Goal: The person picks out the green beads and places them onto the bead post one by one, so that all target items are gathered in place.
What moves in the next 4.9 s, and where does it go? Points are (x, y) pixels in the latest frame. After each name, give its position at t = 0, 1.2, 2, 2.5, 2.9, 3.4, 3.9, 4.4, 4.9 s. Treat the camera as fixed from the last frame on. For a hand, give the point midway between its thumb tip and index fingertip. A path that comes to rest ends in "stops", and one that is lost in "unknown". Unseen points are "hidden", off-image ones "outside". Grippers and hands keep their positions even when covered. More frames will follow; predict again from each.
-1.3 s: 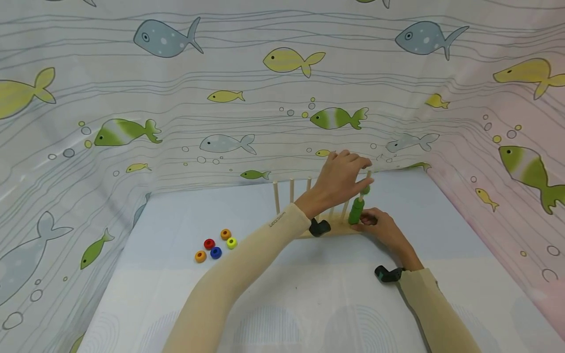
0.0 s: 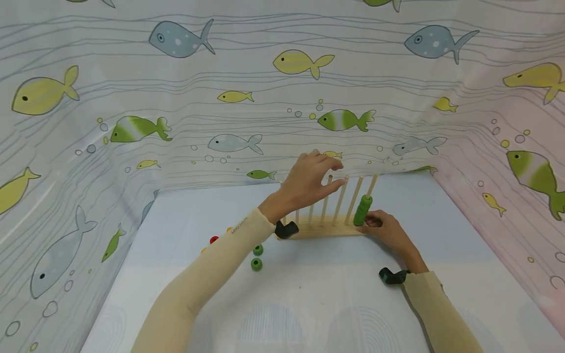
left hand: (339, 175) (286, 183) (266, 208) (260, 230) (255, 247) (254, 262) stops

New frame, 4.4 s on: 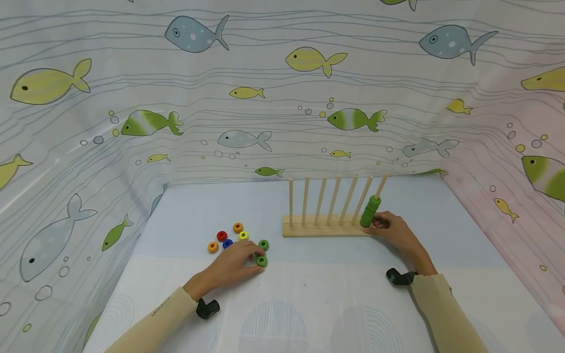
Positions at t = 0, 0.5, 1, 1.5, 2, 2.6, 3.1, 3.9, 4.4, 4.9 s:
green wooden bead: (261, 261) (262, 258) (262, 253) (263, 247) (263, 240) (265, 232) (268, 227) (275, 216) (281, 209) (290, 202)
left hand: (258, 265) (259, 261) (259, 257) (259, 250) (261, 243) (262, 235) (264, 229) (272, 218) (278, 211) (286, 205)

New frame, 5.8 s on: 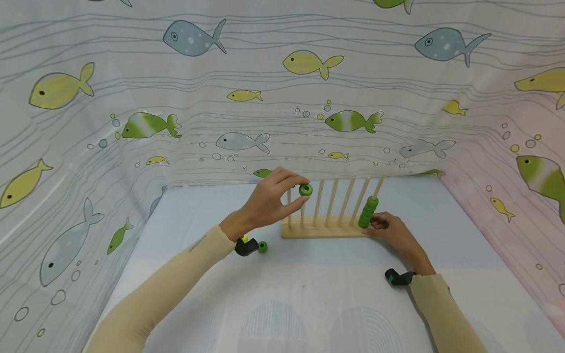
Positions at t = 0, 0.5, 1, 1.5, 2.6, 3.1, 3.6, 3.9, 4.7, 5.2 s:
green wooden bead: (305, 189) (317, 183) (332, 178) (346, 177) (377, 174) (382, 173) (385, 172) (376, 196) stops
left hand: (303, 192) (315, 186) (330, 179) (345, 178) (375, 174) (381, 174) (383, 173) (383, 172) (365, 176) (355, 180)

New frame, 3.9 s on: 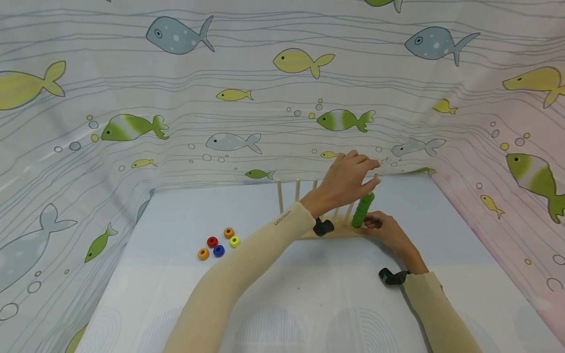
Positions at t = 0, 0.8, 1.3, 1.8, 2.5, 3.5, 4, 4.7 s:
left hand: (376, 173) (358, 177) (348, 182) (332, 196) (301, 222) (264, 244) (254, 249) (251, 254)

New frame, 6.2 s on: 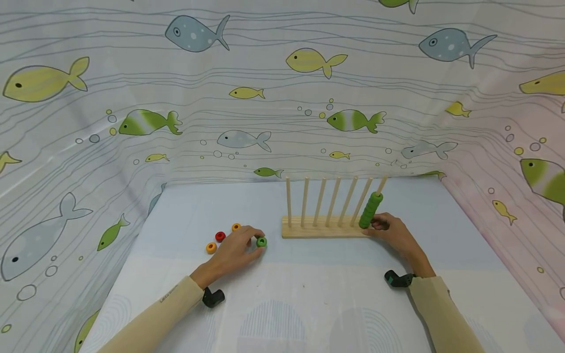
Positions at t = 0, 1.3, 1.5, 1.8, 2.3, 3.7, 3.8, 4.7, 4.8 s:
green wooden bead: (261, 242) (272, 231) (276, 232) (281, 230) (294, 227) (340, 212) (342, 210) (367, 190) (369, 189)
left hand: (258, 244) (269, 234) (272, 234) (277, 232) (290, 228) (338, 216) (341, 214) (366, 192) (368, 190)

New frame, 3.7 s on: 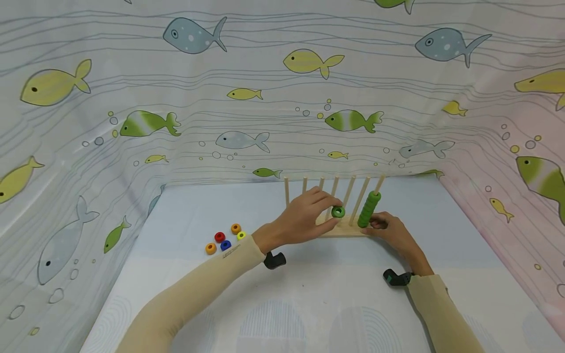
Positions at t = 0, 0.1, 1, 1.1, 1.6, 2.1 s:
green wooden bead: (338, 212) (340, 210) (364, 190) (367, 188) (375, 180) (381, 173)
left hand: (336, 215) (339, 213) (364, 191) (366, 189) (374, 182) (380, 173)

